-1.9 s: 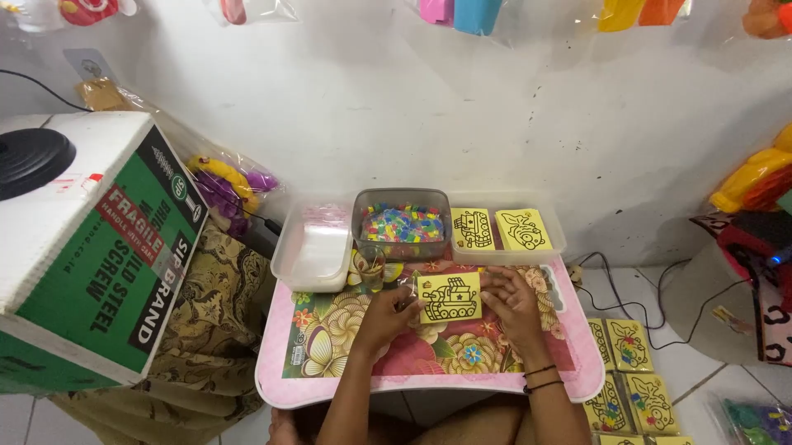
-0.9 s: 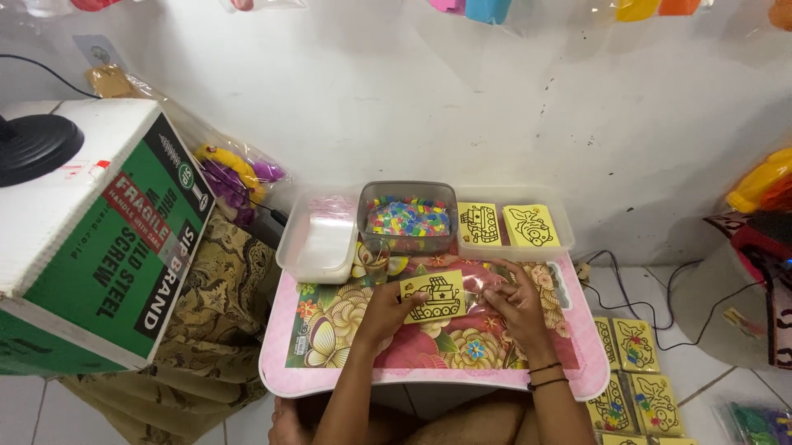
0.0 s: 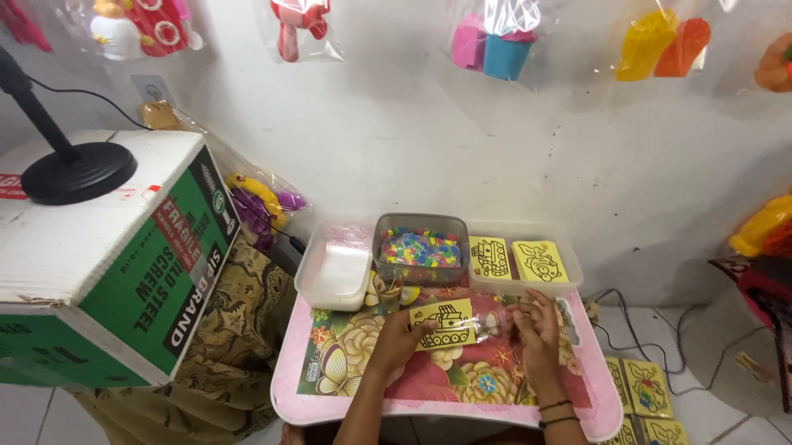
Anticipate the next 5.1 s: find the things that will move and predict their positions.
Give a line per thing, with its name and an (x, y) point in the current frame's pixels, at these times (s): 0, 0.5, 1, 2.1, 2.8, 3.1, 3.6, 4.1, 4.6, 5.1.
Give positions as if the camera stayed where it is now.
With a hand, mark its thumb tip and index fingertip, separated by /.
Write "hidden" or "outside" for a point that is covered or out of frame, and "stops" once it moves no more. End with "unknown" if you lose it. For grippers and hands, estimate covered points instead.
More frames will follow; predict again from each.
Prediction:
yellow tank picture card: (443, 324) (443, 323) (444, 323) (442, 323) (442, 323) (438, 322) (441, 323) (439, 324) (444, 335) (450, 340)
bunch of small multicolored packets: hidden hidden hidden hidden hidden (503, 272) (506, 308) (502, 317) (487, 327) (468, 332)
right hand: (517, 317)/(525, 289) (478, 268)/(474, 259) (420, 260)/(422, 264) (415, 252)/(442, 280) (452, 239)/(441, 241) (501, 281)/(503, 261) (505, 314)/(520, 288) (509, 317)/(515, 291) (494, 332)/(502, 296) (479, 332)/(484, 310)

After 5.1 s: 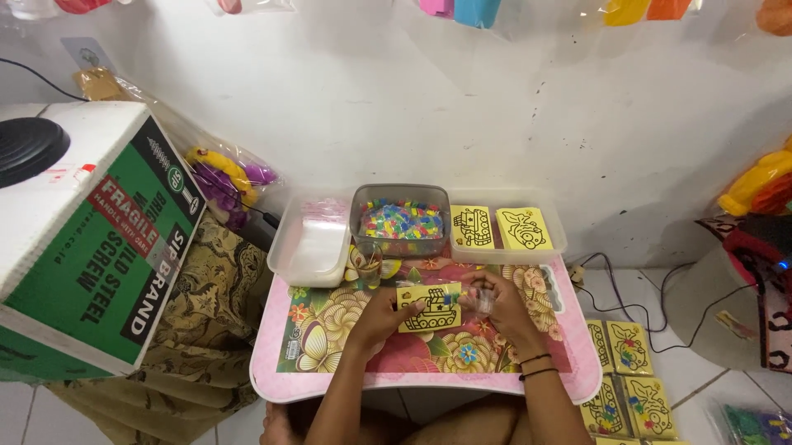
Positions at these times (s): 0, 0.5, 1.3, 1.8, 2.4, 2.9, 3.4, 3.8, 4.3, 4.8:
yellow tank picture card: (429, 308) (429, 313) (429, 318) (429, 318) (435, 320) (434, 319) (438, 320) (436, 319) (436, 320) (422, 291)
clear plastic sleeve: (445, 305) (445, 313) (445, 320) (445, 320) (450, 320) (449, 319) (451, 320) (451, 319) (451, 320) (438, 289)
bunch of small multicolored packets: (448, 299) (432, 306) (425, 307) (425, 306) (425, 302) (424, 298) (426, 300) (426, 299) (423, 299) (404, 276)
left hand: (422, 305)/(424, 302) (423, 309)/(424, 307) (424, 315)/(423, 316) (424, 309)/(421, 320) (421, 300)/(410, 326) (420, 298)/(396, 324) (424, 300)/(397, 324) (424, 299)/(398, 323) (421, 298)/(403, 323) (398, 284)/(410, 284)
right hand: (459, 299)/(464, 277) (448, 311)/(449, 302) (444, 316)/(454, 318) (446, 315)/(448, 314) (447, 302)/(450, 306) (447, 302)/(450, 301) (450, 299)/(459, 308) (447, 302)/(447, 297) (447, 302)/(449, 297) (500, 273)/(484, 275)

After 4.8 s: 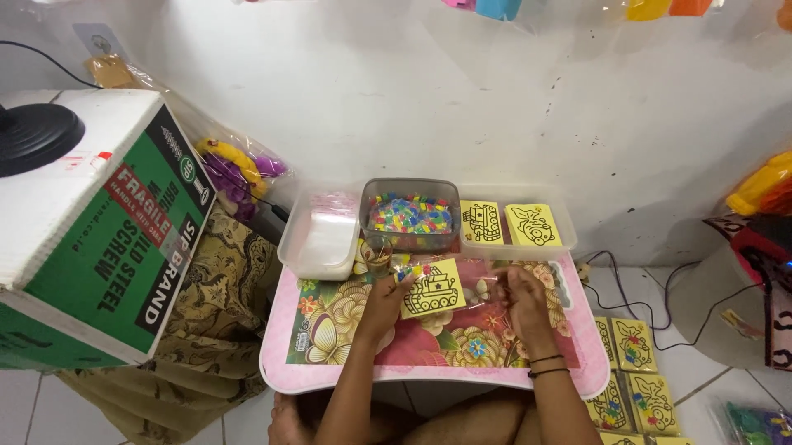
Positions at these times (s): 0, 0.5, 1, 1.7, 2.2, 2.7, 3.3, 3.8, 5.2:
thin wooden stick: hidden hidden hidden hidden hidden (377, 258) (435, 252) (516, 272) (445, 306)
left hand: (407, 280)/(419, 281) (412, 282)/(421, 295) (417, 279)/(417, 299) (414, 277)/(403, 306) (414, 280)/(404, 305) (411, 278)/(409, 303) (412, 276)/(418, 297) (412, 279)/(419, 295) (409, 279)/(417, 290)
right hand: (510, 270)/(494, 272) (523, 269)/(514, 271) (410, 251)/(382, 239) (396, 255)/(392, 255) (395, 260)/(392, 260) (391, 255)/(387, 255) (450, 253)/(440, 247) (527, 272)/(527, 266) (448, 314)/(448, 309)

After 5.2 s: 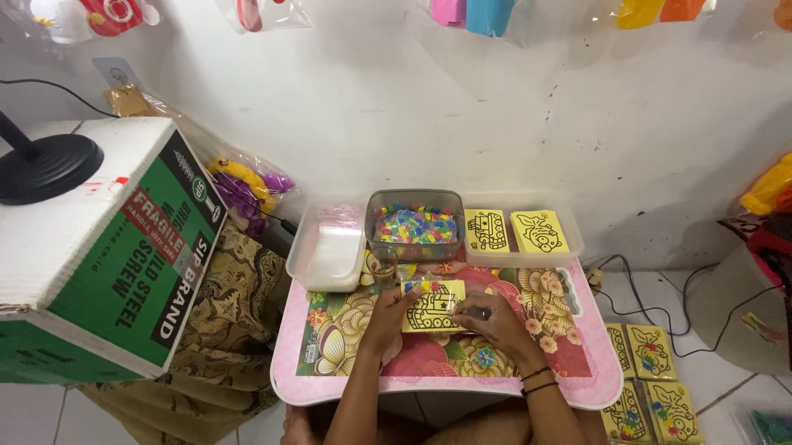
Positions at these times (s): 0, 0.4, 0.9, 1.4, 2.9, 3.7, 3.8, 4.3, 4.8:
bunch of small multicolored packets: (418, 288) (421, 288) (423, 290) (423, 290) (427, 296) (430, 294) (429, 295) (430, 303) (431, 302)
left hand: (414, 288)/(423, 299) (412, 291)/(420, 303) (416, 291)/(422, 306) (419, 293)/(427, 307) (423, 292)/(431, 310) (419, 300)/(423, 292) (420, 302)/(418, 283) (427, 319)/(431, 297) (430, 316)/(436, 303)
right hand: (453, 322)/(454, 317) (450, 322)/(450, 315) (452, 312)/(452, 300) (449, 315)/(452, 288) (454, 324)/(456, 301) (444, 320)/(450, 299) (446, 318)/(452, 297) (450, 317)/(455, 295) (466, 305)/(447, 289)

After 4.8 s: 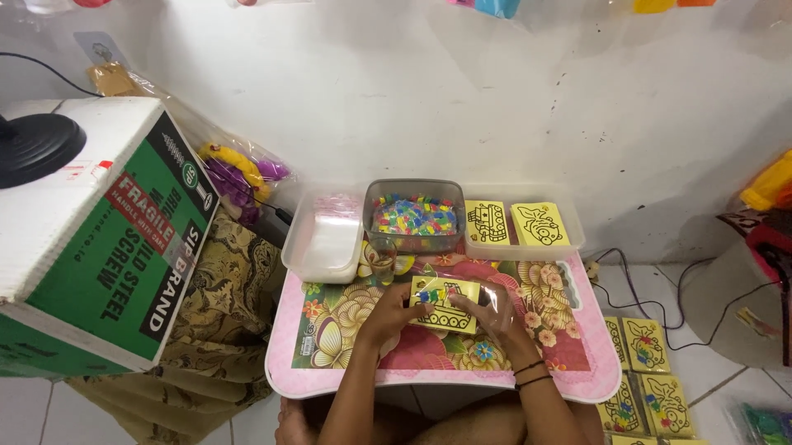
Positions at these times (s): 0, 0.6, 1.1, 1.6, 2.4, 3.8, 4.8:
yellow tank picture card: (444, 304) (444, 308) (444, 309) (435, 283) (452, 318) (460, 314) (470, 305)
clear plastic sleeve: (459, 305) (459, 310) (459, 310) (449, 280) (450, 303) (459, 311) (468, 304)
bunch of small multicolored packets: (432, 294) (434, 292) (433, 293) (414, 276) (445, 336) (454, 329) (463, 320)
left hand: (431, 308)/(437, 295) (429, 294)/(439, 304) (428, 294)/(434, 301) (412, 279)/(421, 288) (428, 288)/(422, 262) (428, 282)/(433, 291) (434, 290)/(434, 279)
right hand: (468, 297)/(449, 281) (455, 300)/(455, 300) (455, 296)/(455, 295) (546, 279)/(493, 252) (467, 292)/(489, 248) (474, 286)/(472, 282) (484, 295)/(482, 289)

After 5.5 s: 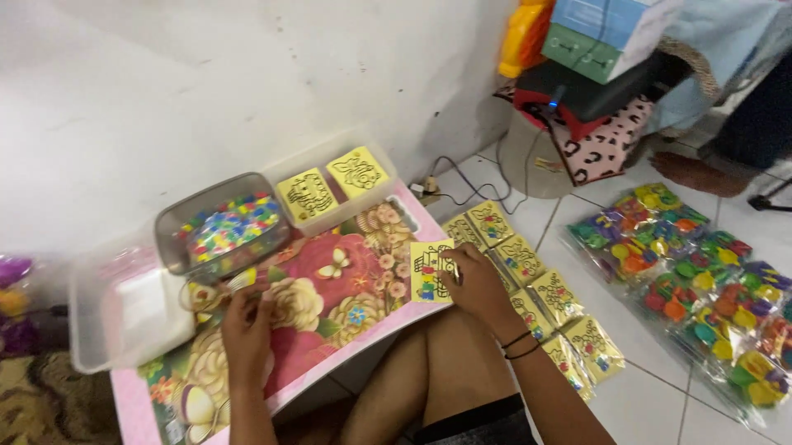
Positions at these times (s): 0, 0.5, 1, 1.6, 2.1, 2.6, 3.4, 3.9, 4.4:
yellow tank picture card: (432, 271) (511, 254) (487, 277) (480, 273) hidden hidden hidden hidden hidden
clear plastic sleeve: (432, 269) (511, 252) (487, 277) (480, 273) hidden hidden hidden hidden hidden
bunch of small multicolored packets: (428, 288) (502, 268) hidden hidden hidden hidden hidden hidden hidden
left hand: (270, 300)/(269, 287) (267, 296)/(268, 287) (265, 297)/(268, 291) (264, 294)/(266, 287) (264, 301)/(267, 293) (278, 309)/(282, 300) (146, 332)/(140, 325) (177, 317)/(149, 324) (156, 317)/(152, 317)
right hand: (442, 276)/(443, 257) (515, 255)/(513, 242) (496, 272)/(485, 265) (483, 282)/(479, 275) (476, 230)/(473, 215) (290, 309)/(285, 283) (290, 305)/(290, 276) (291, 308)/(283, 279) (290, 309)/(285, 283)

